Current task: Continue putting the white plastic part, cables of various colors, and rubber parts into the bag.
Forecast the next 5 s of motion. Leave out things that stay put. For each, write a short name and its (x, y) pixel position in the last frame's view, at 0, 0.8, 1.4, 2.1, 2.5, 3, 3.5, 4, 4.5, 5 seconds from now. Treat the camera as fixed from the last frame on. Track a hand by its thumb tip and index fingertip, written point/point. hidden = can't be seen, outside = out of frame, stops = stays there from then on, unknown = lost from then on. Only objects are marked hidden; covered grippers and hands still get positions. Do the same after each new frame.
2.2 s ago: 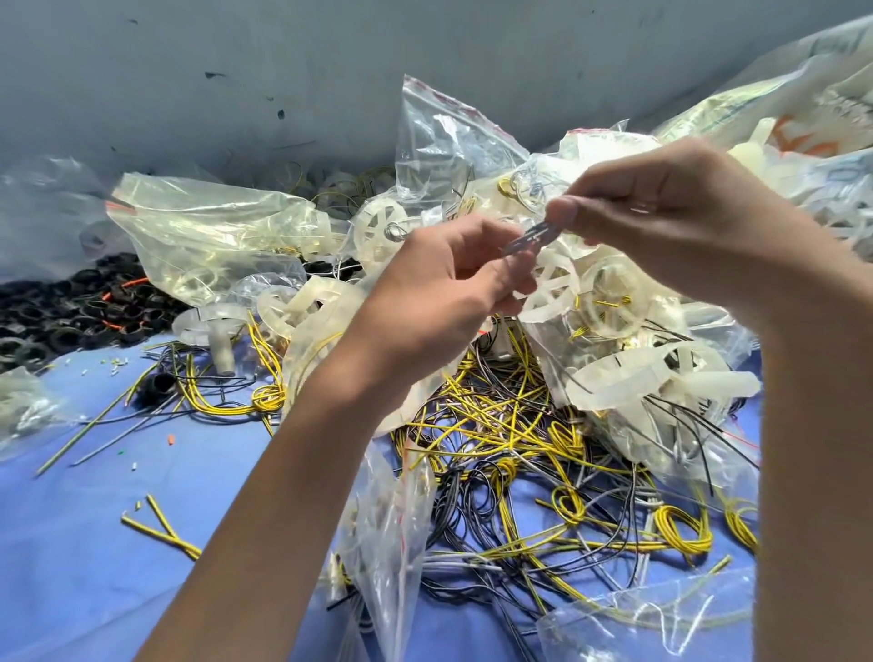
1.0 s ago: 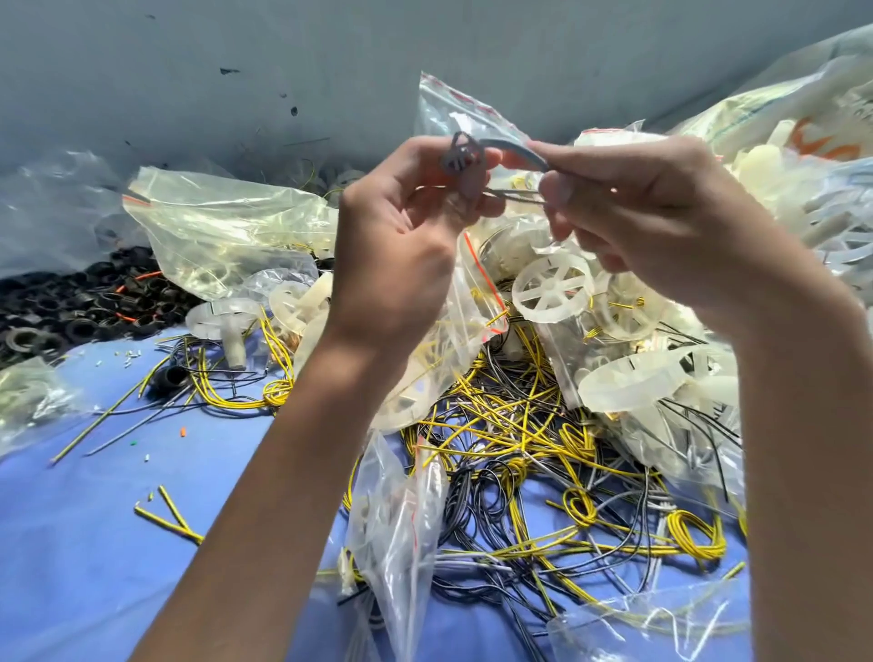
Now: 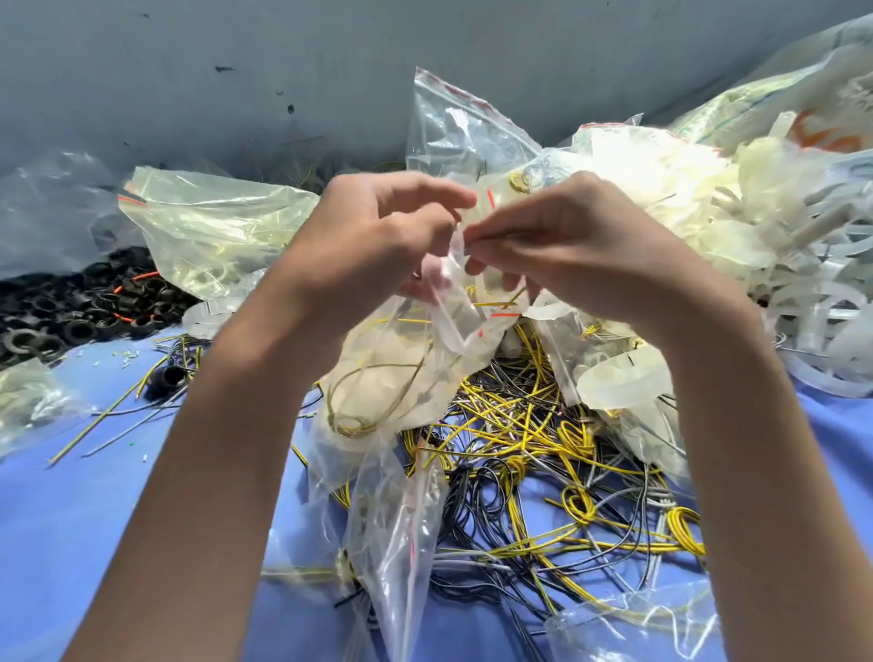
gray cable bundle: (461, 246) (412, 223) (355, 296) (282, 389) (282, 389) (282, 389) (282, 389) (282, 389) hidden hidden
black cable bundle: hidden hidden hidden (513, 416) (492, 268) (476, 207) (501, 210) (567, 203) (462, 269) (429, 346)
large zip bag with white plastic parts and cables: (402, 355) (395, 299) (383, 376) (376, 360) (376, 360) (376, 360) (376, 360) (306, 371) (408, 357) (405, 341)
left hand: (443, 235)/(488, 207) (331, 154)/(375, 119) (512, 308)/(478, 313) (499, 425)/(515, 433) (478, 244)/(492, 241) (451, 179)/(452, 173) (469, 220)/(459, 219) (447, 302)/(423, 269) (447, 228)/(482, 212) (432, 214)/(472, 163)
right hand: (468, 249)/(450, 256) (481, 187)/(452, 200) (474, 283)/(462, 289) (496, 289)/(485, 295) (513, 290)/(474, 272) (502, 240)/(455, 246) (539, 195)/(527, 176) (599, 169)/(589, 182) (462, 255)/(450, 264) (466, 311)/(460, 331)

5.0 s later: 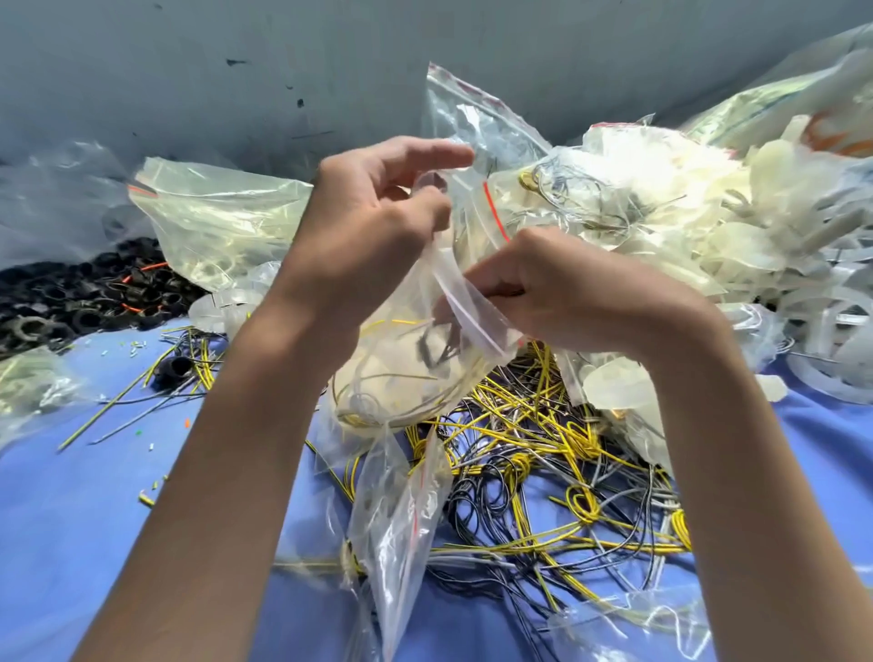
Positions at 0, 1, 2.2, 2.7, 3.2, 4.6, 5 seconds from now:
gray cable bundle: hidden hidden (417, 391) (346, 378) hidden hidden hidden
black cable bundle: (436, 341) (418, 320) (455, 294) (422, 294) hidden hidden (368, 306)
large zip bag with white plastic parts and cables: (416, 334) (427, 339) (466, 319) (426, 314) (398, 341) (390, 351) (414, 350)
left hand: (445, 208)/(486, 159) (444, 191)/(486, 150) (439, 318)/(422, 326) (373, 272)/(375, 293) (433, 224)/(435, 198) (483, 255)/(457, 252) (456, 500)/(420, 463)
right hand: (475, 307)/(468, 327) (461, 293)/(450, 324) (543, 267)/(509, 280) (502, 265)/(482, 286) (466, 291)/(456, 304) (462, 319)/(466, 331) (472, 320)/(469, 325)

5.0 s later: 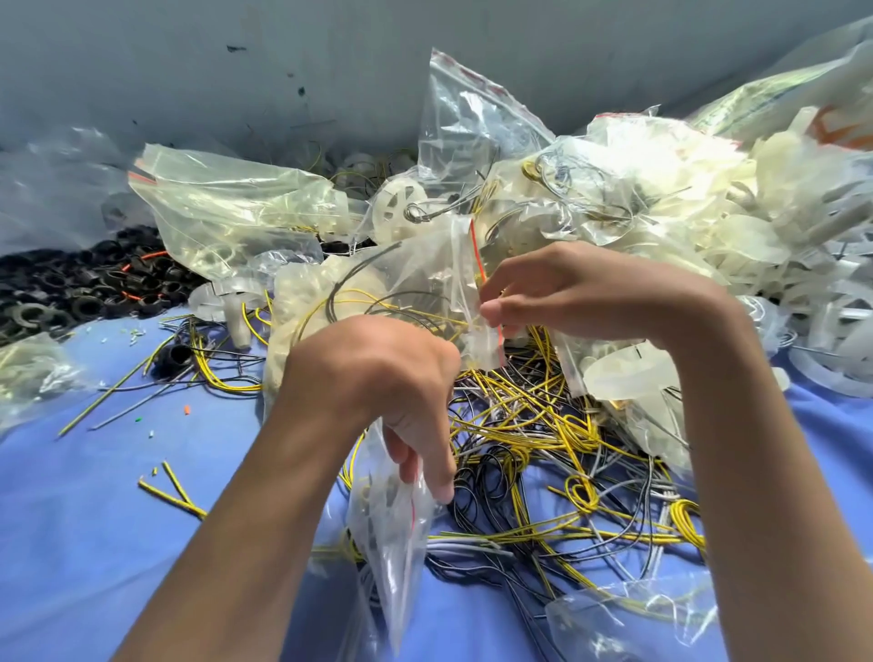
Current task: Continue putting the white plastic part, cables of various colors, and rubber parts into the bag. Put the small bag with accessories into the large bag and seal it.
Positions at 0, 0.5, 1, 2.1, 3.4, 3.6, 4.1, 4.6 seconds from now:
small zip bag of accessories: (391, 525) (401, 381) (412, 236) (477, 116) (435, 133) (427, 122) (435, 158) (444, 128)
left hand: (455, 488)/(419, 451) (470, 280)/(488, 295) (427, 70)/(418, 82) (468, 124)/(477, 147) (520, 237)/(522, 221) (509, 233)/(506, 215) (523, 235)/(524, 223) (507, 229)/(497, 210)
right hand: (473, 308)/(469, 314) (451, 270)/(437, 281) (458, 299)/(434, 256) (467, 237)/(472, 202) (519, 184)/(496, 201) (518, 190)/(509, 194) (512, 177)/(517, 211) (511, 205)/(496, 187)

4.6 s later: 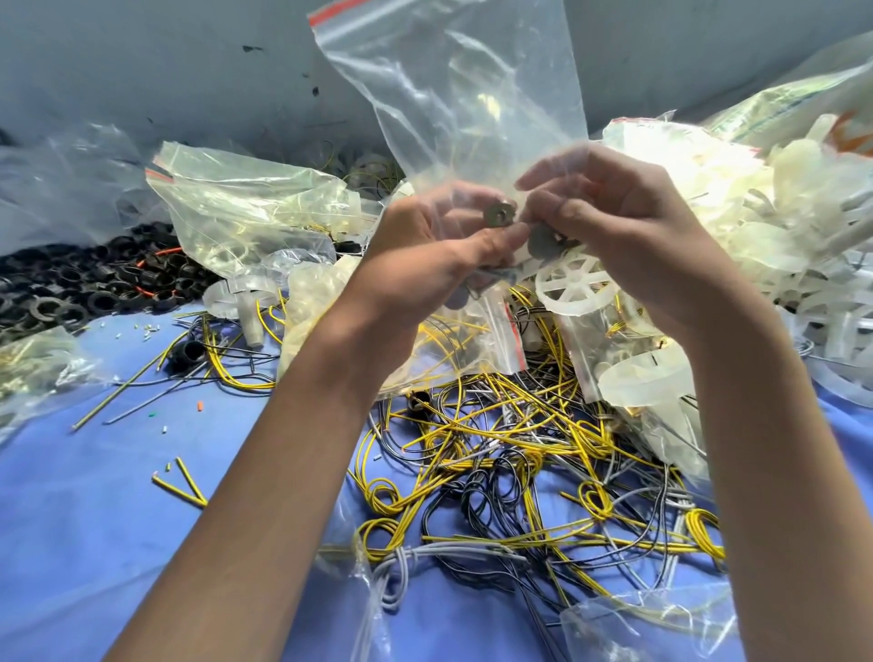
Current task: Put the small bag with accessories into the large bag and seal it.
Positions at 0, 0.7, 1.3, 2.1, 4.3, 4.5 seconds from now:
black cable bundle: hidden hidden (351, 305) hidden (439, 410) (413, 393)
large zip bag with white plastic parts and cables: (423, 344) (423, 344) (423, 344) (473, 375) (454, 401) (438, 374)
small zip bag of accessories: (471, 130) (533, 161) (514, 237) (576, 230) hidden (452, 333)
left hand: (528, 232)/(518, 213) (533, 253)/(526, 235) (516, 282)/(496, 258) (580, 240)/(594, 176) (522, 204)/(573, 186) (460, 182)/(510, 169)
right hand: (532, 208)/(519, 190) (551, 227)/(529, 220) (573, 250)/(525, 224) (518, 301)/(524, 311) unknown

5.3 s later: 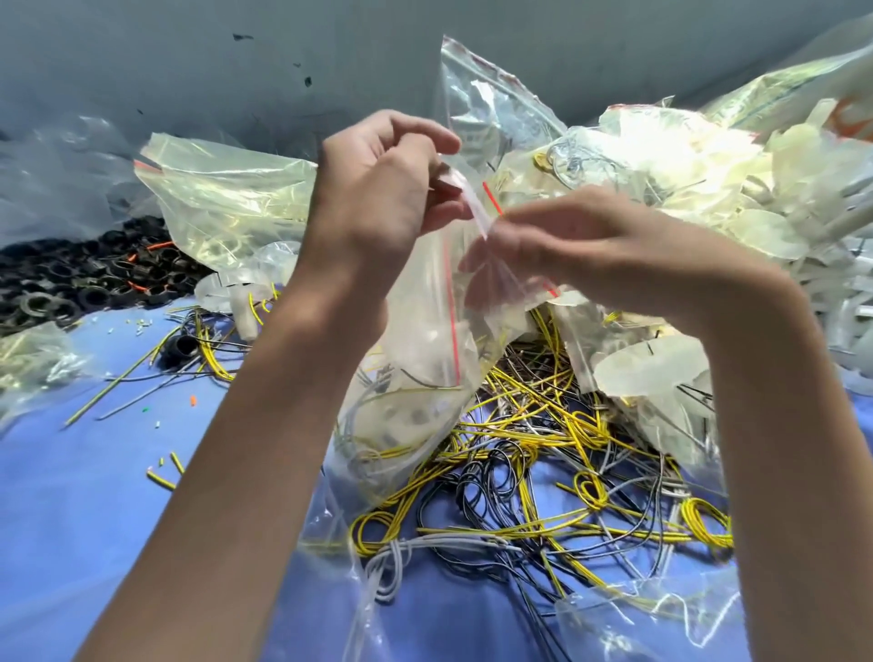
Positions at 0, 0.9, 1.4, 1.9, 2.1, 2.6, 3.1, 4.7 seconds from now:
black cable bundle: hidden (370, 377) (428, 397) (429, 399) (430, 399) (407, 383) (423, 378) (415, 379)
large zip bag with white plastic parts and cables: (423, 362) (450, 357) (484, 390) (476, 392) (477, 385) (464, 346) (475, 339) (466, 354)
small zip bag of accessories: (426, 317) (457, 329) (491, 342) (489, 337) (484, 330) (464, 312) (485, 300) (474, 307)
left hand: (424, 156)/(460, 148) (471, 212)/(457, 256) (478, 211)/(482, 229) (447, 172)/(441, 229) (455, 171)/(430, 222) (446, 160)/(384, 174) (414, 140)/(396, 155) (379, 189)/(368, 178)
right hand: (463, 236)/(477, 283) (544, 190)/(555, 244) (563, 169)/(579, 225) (561, 218)/(545, 242) (562, 242)/(568, 262) (593, 201)/(590, 227) (600, 184)/(616, 188) (594, 226)/(581, 227)

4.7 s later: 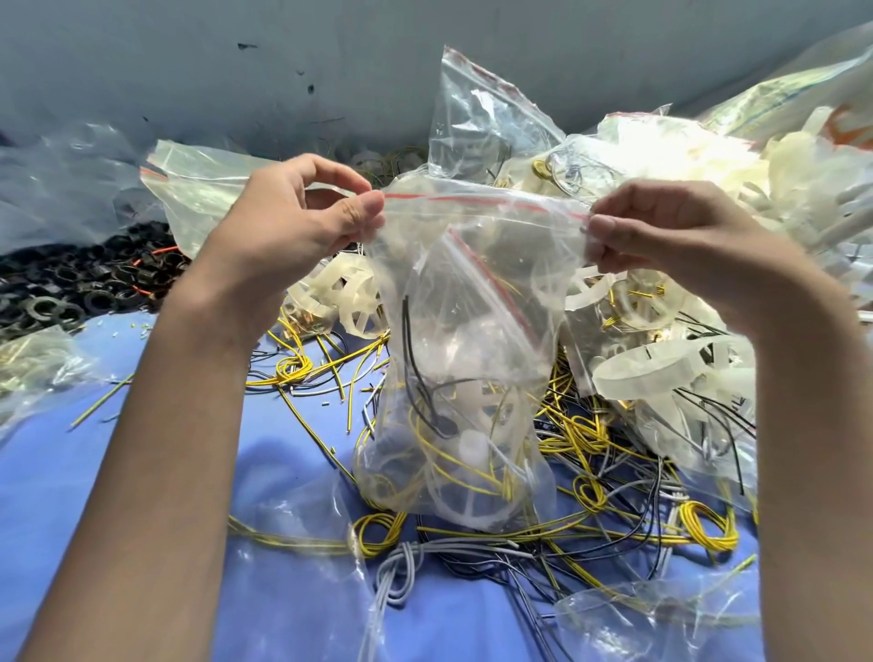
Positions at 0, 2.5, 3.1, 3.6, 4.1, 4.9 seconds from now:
black cable bundle: (416, 382) hidden hidden (340, 395) stops
large zip bag with white plastic parts and cables: (467, 358) hidden hidden (415, 399) (413, 408) (412, 394)
small zip bag of accessories: (475, 311) hidden hidden (422, 412) (411, 421) (419, 401)
black rubber ring: hidden hidden hidden (555, 162) (504, 250) hidden
right hand: (592, 232)/(579, 233) (468, 358)/(461, 353) (494, 297)/(502, 299) (567, 154)/(573, 144) (496, 240)/(500, 242) (480, 273)/(461, 292)

